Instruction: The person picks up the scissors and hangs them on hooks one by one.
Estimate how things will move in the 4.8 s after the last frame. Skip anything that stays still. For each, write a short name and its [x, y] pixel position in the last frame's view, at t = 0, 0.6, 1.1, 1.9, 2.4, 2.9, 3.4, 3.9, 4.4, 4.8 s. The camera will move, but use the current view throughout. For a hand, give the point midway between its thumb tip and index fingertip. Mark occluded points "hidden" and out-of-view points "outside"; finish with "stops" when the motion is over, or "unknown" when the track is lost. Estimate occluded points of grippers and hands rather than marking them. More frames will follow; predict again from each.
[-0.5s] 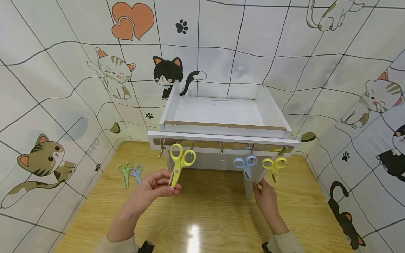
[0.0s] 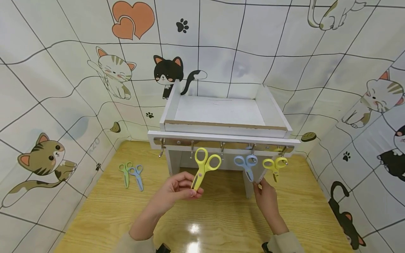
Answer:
yellow scissors: [203, 168] [211, 166] [212, 169] [219, 165] stops
left hand: [199, 189] [211, 187] [213, 190] [198, 195] [172, 192] [140, 184] [126, 179] [126, 180] [126, 185] [125, 189]

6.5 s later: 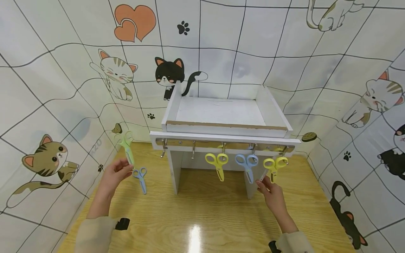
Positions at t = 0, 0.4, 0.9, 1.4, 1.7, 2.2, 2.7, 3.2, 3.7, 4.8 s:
green scissors: [127, 148] [135, 143] [147, 151] [166, 159] [178, 167] [185, 170] [184, 169] [190, 164] stops
left hand: [135, 164] [140, 163] [154, 173] [170, 182] [178, 188] [185, 191] [186, 190] [185, 191] [175, 189] [146, 186]

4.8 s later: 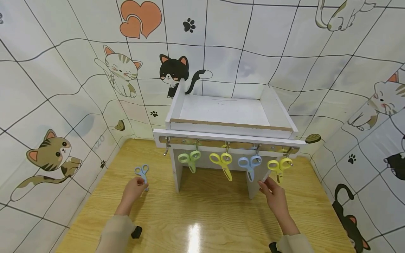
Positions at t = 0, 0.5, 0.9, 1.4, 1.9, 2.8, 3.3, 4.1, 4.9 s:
blue scissors: [143, 176] [144, 175] [152, 175] [150, 175] [148, 171] [151, 152] [149, 155] hidden hidden
left hand: [147, 184] [145, 183] [145, 187] [149, 188] [152, 182] [156, 166] [154, 167] [167, 180] unknown

